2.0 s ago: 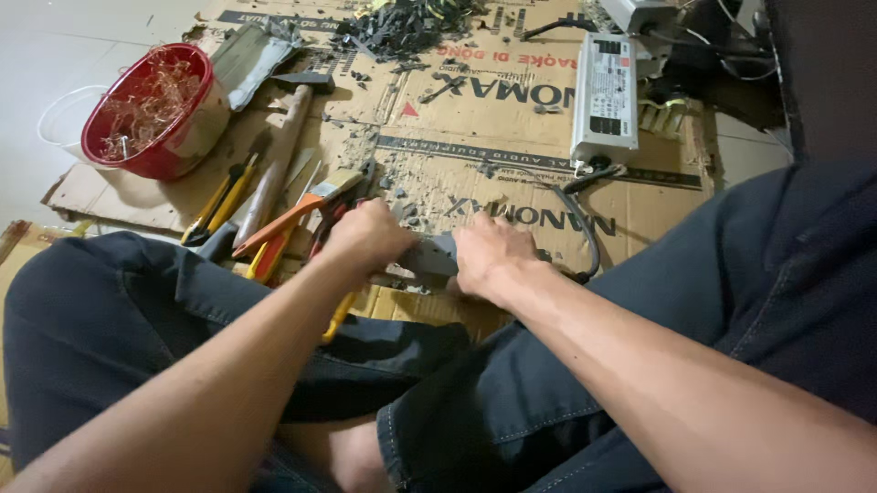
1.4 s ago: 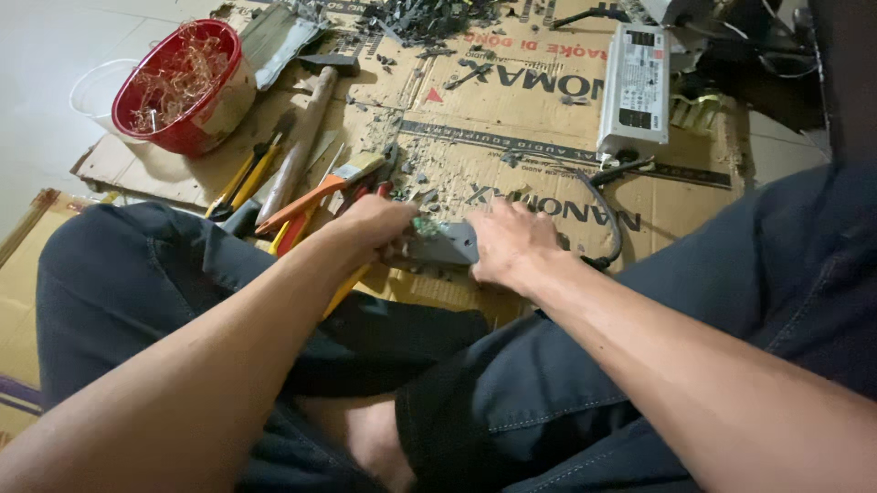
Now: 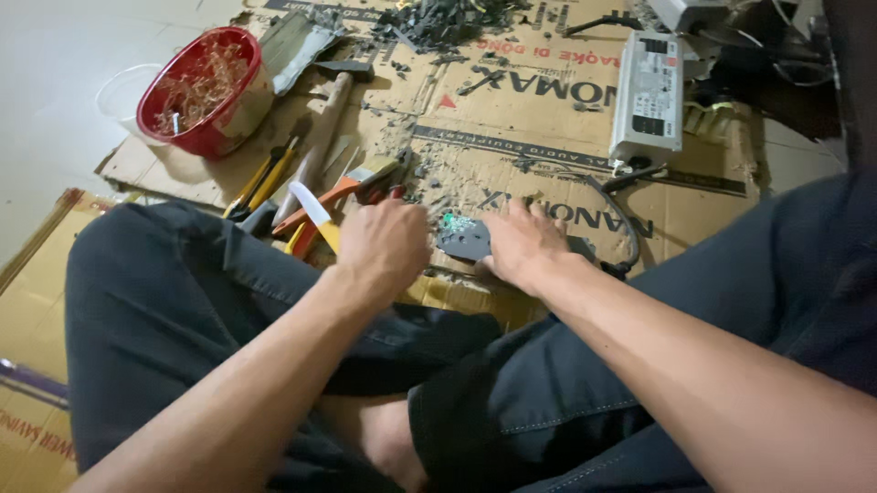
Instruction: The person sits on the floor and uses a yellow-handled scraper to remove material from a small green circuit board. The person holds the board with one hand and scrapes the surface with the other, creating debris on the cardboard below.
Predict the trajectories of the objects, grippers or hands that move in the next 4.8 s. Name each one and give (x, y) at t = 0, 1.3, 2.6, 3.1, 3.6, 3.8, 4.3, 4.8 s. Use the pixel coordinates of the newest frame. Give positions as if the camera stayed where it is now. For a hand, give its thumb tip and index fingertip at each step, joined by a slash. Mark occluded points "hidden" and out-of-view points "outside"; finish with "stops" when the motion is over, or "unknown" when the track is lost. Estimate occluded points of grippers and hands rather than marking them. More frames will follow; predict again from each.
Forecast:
yellow-handled knife: (326, 226) (345, 225) stops
left hand: (410, 244)/(410, 251) (466, 252)/(470, 260) (461, 256)/(471, 241) (462, 259)/(474, 238) (463, 261)/(473, 241) (455, 262)/(473, 253) (449, 257)/(450, 269) (446, 270)/(443, 288)
right hand: (483, 261)/(486, 229) (492, 248)/(491, 234) (477, 232)/(462, 226) (486, 230)/(475, 224) (510, 197)/(499, 181) (469, 232)/(483, 229) (489, 246)/(482, 234) (484, 247)/(478, 235)

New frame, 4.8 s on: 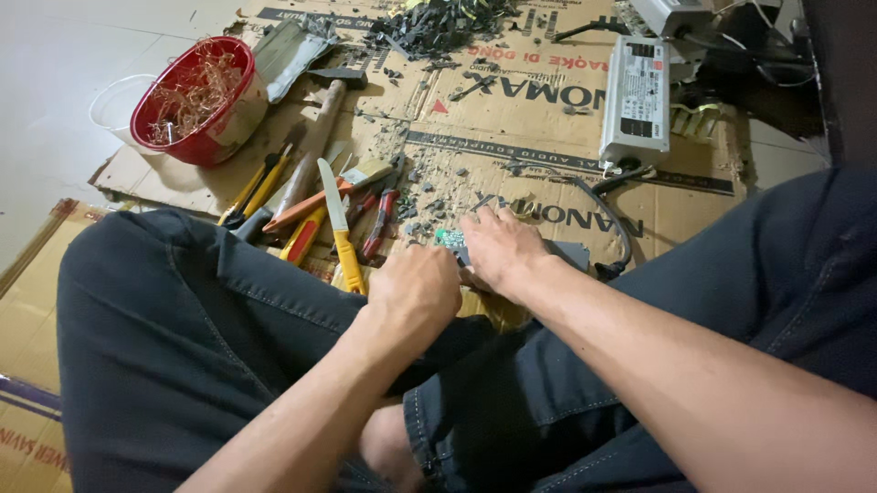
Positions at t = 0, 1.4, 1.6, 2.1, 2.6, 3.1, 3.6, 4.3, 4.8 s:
left hand: (441, 274)/(438, 292) (459, 258)/(466, 250) (428, 246)/(436, 233) (432, 277)/(449, 275) (451, 282)/(457, 286) (453, 288)/(457, 266) (460, 268)/(470, 240) (454, 249)/(462, 236) (438, 234)/(450, 215)
right hand: (479, 251)/(472, 239) (483, 248)/(481, 231) (469, 270)/(470, 233) (474, 232)/(480, 224) (473, 270)/(492, 253) (484, 260)/(500, 253) (493, 249)/(497, 255) (484, 259)/(495, 251) (495, 256)/(488, 246)

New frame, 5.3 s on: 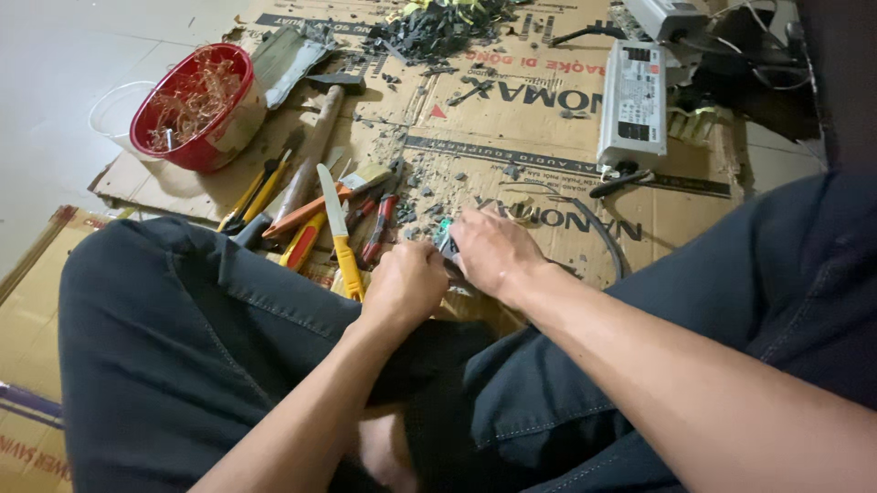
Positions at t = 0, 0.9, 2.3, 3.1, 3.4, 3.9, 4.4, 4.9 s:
left hand: (440, 257)/(443, 265) (438, 267)/(449, 269) (448, 256)/(451, 246) (437, 253)/(446, 245) (445, 274)/(447, 261) (442, 270)/(454, 274) (434, 281)/(443, 279) (437, 272)/(439, 279)
right hand: (458, 256)/(460, 245) (451, 251)/(454, 242) (470, 242)/(458, 238) (466, 234)/(446, 241) (464, 239)/(456, 234) (473, 256)/(498, 214) (480, 268)/(489, 246) (479, 257)/(489, 252)

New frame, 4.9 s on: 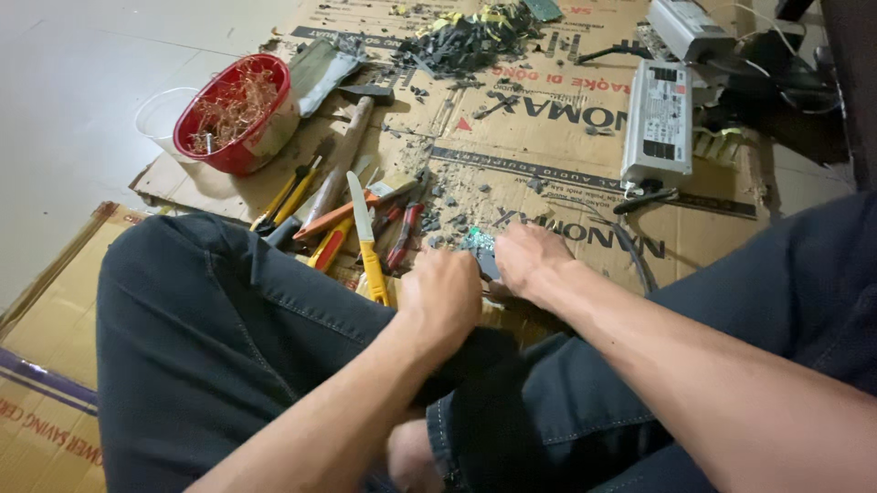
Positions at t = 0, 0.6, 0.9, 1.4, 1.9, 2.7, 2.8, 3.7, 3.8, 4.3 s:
left hand: (462, 279)/(462, 286) (500, 281)/(476, 246) (485, 277)/(479, 245) (458, 262)/(459, 239) (466, 263)/(472, 249) (474, 292)/(481, 277) (474, 297)/(478, 279) (465, 269)/(468, 253) (463, 264)/(455, 260) (472, 286)/(476, 286)
right hand: (501, 266)/(510, 261) (502, 274)/(510, 262) (499, 271)/(509, 262) (481, 256)/(468, 243) (479, 255)/(473, 260) (490, 268)/(505, 241) (502, 272)/(504, 241) (497, 283)/(508, 250) (495, 285)/(507, 253) (503, 282)/(503, 254)

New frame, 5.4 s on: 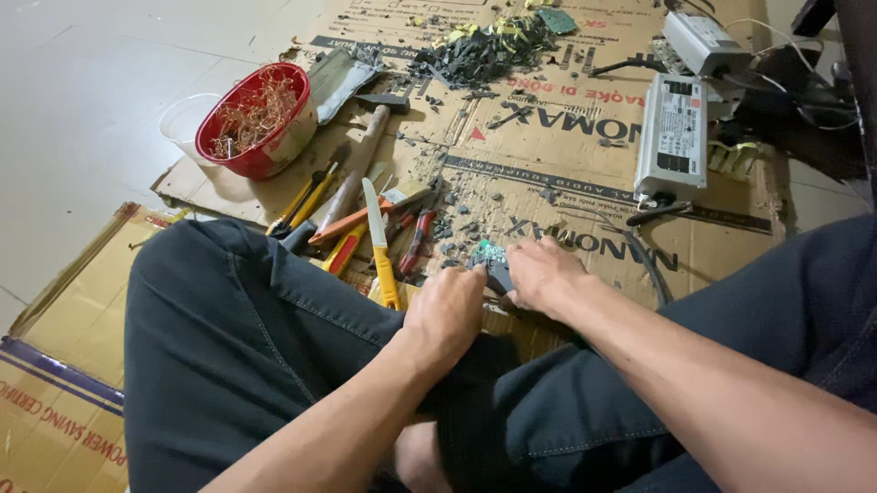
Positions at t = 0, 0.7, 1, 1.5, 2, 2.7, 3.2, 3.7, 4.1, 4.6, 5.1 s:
left hand: (474, 295)/(477, 283) (484, 284)/(494, 278) (498, 292)/(500, 283) (488, 288)/(495, 281) (492, 277)/(499, 269) (485, 273)/(500, 262) (473, 288)/(477, 279) (471, 306)/(470, 288) (469, 288)/(481, 287) (471, 292)/(480, 297) (470, 293)/(473, 303)
right hand: (515, 297)/(519, 273) (511, 295)/(517, 266) (516, 292)/(517, 265) (510, 293)/(516, 263) (515, 295)/(516, 260) (519, 288)/(514, 254) (500, 264)/(489, 273) (493, 275)/(494, 274) (511, 270)/(534, 229) (511, 295)/(522, 260) (519, 307)/(526, 275)

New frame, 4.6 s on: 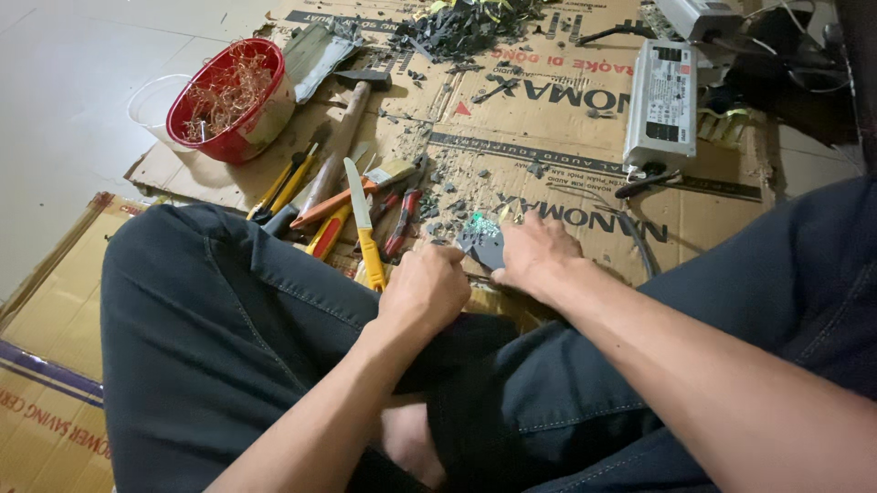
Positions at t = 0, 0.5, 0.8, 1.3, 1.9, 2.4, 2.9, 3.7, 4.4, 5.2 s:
thin metal scraping tool: (466, 251) (471, 244) (473, 240) (478, 234) (482, 244) (485, 252) (476, 250) (461, 246) (476, 256) (473, 246)
left hand: (457, 270)/(468, 275) (457, 271)/(461, 281) (463, 270)/(464, 265) (463, 269)/(477, 236) (466, 251)/(468, 247) (472, 269)/(486, 271) (492, 272)/(489, 267) (456, 262)/(463, 256) (466, 273)/(472, 275) (479, 270)/(486, 262)
right hand: (499, 273)/(511, 236) (508, 284)/(515, 252) (505, 278)/(517, 252) (515, 265)/(515, 260) (501, 278)/(512, 244) (504, 271)/(507, 240) (510, 261)/(509, 250) (499, 278)/(507, 240) (500, 277)/(505, 240) (505, 273)/(508, 244)

